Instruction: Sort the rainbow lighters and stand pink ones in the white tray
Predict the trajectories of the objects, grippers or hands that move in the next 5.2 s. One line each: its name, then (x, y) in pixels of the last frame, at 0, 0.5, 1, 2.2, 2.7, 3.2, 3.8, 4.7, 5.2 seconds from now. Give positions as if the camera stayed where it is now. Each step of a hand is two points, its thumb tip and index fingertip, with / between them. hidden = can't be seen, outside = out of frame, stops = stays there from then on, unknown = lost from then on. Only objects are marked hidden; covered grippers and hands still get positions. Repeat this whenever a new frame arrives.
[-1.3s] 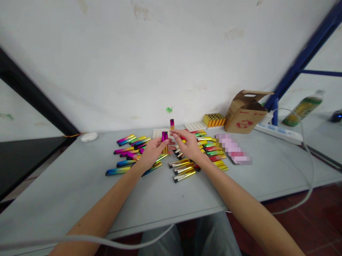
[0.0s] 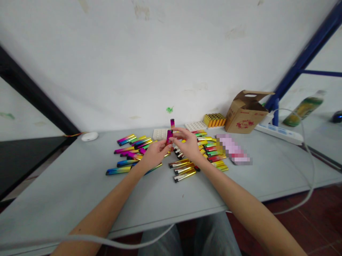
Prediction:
pink and gold gradient lighter: (169, 139) (179, 128) (168, 128) stops
pink and gold gradient lighter: hidden hidden hidden hidden hidden hidden hidden (148, 153) (158, 142)
left hand: (173, 146)/(174, 146) (165, 143)/(164, 142) (166, 147)/(164, 143) (166, 147)/(164, 143) (165, 146)/(163, 142) (151, 138)/(153, 138) (147, 139)/(150, 140) (139, 137)/(145, 138) (137, 135)/(141, 133)
right hand: (171, 139)/(171, 130) (181, 128)/(181, 123) (170, 126)/(167, 123) (174, 127)/(173, 117) (170, 139)/(168, 129) (167, 152)/(162, 148) (169, 151)/(167, 152) (148, 155)/(152, 155) (161, 145)/(162, 142)

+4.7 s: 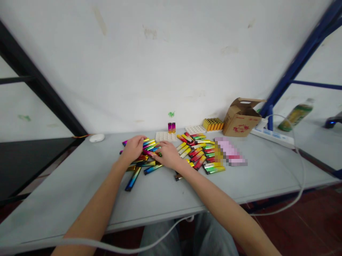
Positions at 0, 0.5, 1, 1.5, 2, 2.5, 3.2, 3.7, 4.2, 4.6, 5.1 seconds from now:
pink and gold gradient lighter: (151, 154) (160, 144) (175, 133) (179, 136) (179, 136) (171, 139) (165, 141) (158, 145) (156, 144) stops
left hand: (143, 139)/(148, 139) (141, 137)/(145, 135) (144, 137)/(146, 134) (147, 137)/(149, 137) (153, 140)/(154, 140) (165, 146)/(166, 145) (170, 145)/(171, 148) (160, 145)/(159, 150) (157, 142)/(156, 148) (150, 134)/(156, 144) (154, 135)/(156, 149)
right hand: (151, 155)/(154, 156) (163, 146)/(164, 144) (177, 134)/(174, 135) (177, 134)/(174, 132) (178, 131)/(172, 131) (170, 136)/(169, 134) (165, 137)/(164, 137) (170, 134)/(165, 136) (168, 136)/(163, 139) (169, 137)/(165, 140) (168, 150)/(168, 146)

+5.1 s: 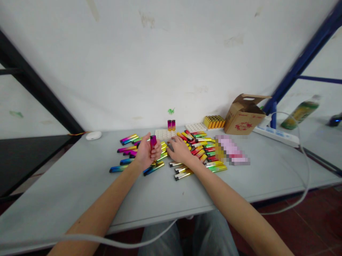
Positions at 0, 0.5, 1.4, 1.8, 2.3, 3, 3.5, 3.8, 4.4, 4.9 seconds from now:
pink and gold gradient lighter: (153, 144) (155, 145) (155, 145) (154, 145) (155, 141) (164, 142) (171, 136) (170, 128) (165, 127) (165, 126)
left hand: (153, 133)/(154, 147) (156, 135)/(156, 148) (156, 137)/(156, 148) (154, 137)/(156, 149) (154, 137)/(157, 139) (169, 142)/(171, 144) (163, 139)/(164, 139) (165, 146)/(165, 142) (167, 150)/(166, 145) (167, 150)/(166, 145)
right hand: (167, 148)/(168, 144) (167, 148)/(167, 144) (167, 148)/(167, 144) (167, 148)/(167, 145) (170, 142)/(169, 138) (166, 138)/(164, 133) (172, 133)/(170, 129) (173, 126)/(172, 123) (166, 124)/(164, 122) (168, 123)/(165, 121)

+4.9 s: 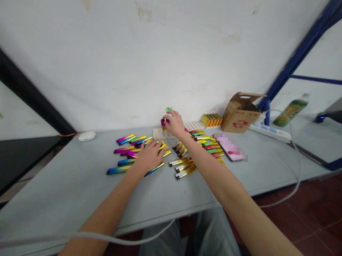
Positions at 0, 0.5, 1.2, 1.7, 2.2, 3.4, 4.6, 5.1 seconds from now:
pink and gold gradient lighter: (133, 154) (133, 154) hidden hidden hidden (134, 147) (168, 142) (165, 141)
left hand: (165, 149)/(164, 144) (165, 149)/(164, 145) (146, 138)/(146, 136) (148, 141)/(149, 141) (136, 142)/(142, 142) (145, 151)/(141, 149) (172, 150)/(173, 149) (170, 148)/(173, 144)
right hand: (166, 121)/(163, 119) (172, 126)/(170, 118) (175, 145)/(173, 146) (174, 146)/(172, 149) (174, 146)/(174, 149) (175, 143)/(177, 148) (170, 139)/(168, 139) (173, 136)/(167, 141)

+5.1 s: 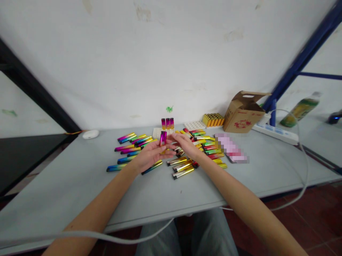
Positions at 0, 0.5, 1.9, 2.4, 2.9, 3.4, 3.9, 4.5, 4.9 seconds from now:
pink and gold gradient lighter: (163, 140) (164, 144) (154, 140) (150, 144) (147, 144) (149, 144) stops
left hand: (168, 147)/(172, 144) (167, 149)/(171, 149) (157, 136)/(161, 140) (148, 131)/(151, 149) (147, 133)/(147, 148) (149, 135)/(150, 149) (150, 134)/(151, 149) (151, 137)/(153, 149) (147, 131)/(154, 145)
right hand: (171, 135)/(166, 140) (169, 140)/(165, 140) (173, 134)/(169, 136) (172, 135)/(169, 138) (172, 135)/(169, 139) (173, 136)/(169, 139) (172, 136)/(169, 139) (172, 137)/(168, 139) (180, 129)/(172, 132)

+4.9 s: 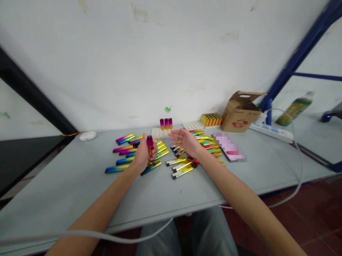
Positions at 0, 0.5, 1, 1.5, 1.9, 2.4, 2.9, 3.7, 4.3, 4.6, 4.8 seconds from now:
pink and gold gradient lighter: (150, 145) (147, 138) (150, 135) (152, 124) (153, 124) (156, 124) stops
left hand: (146, 132)/(153, 146) (151, 133)/(153, 136) (158, 135)/(155, 134) (155, 123)/(155, 123) (157, 124)/(155, 122) (160, 124)/(158, 123) (160, 125)/(159, 124) (157, 129)/(157, 119) (130, 137)/(134, 136) (135, 141)/(136, 139) (126, 140)/(131, 137)
right hand: (179, 129)/(171, 132) (175, 140)/(173, 137) (172, 146)/(172, 139) (173, 146)/(172, 140) (172, 146)/(173, 143) stops

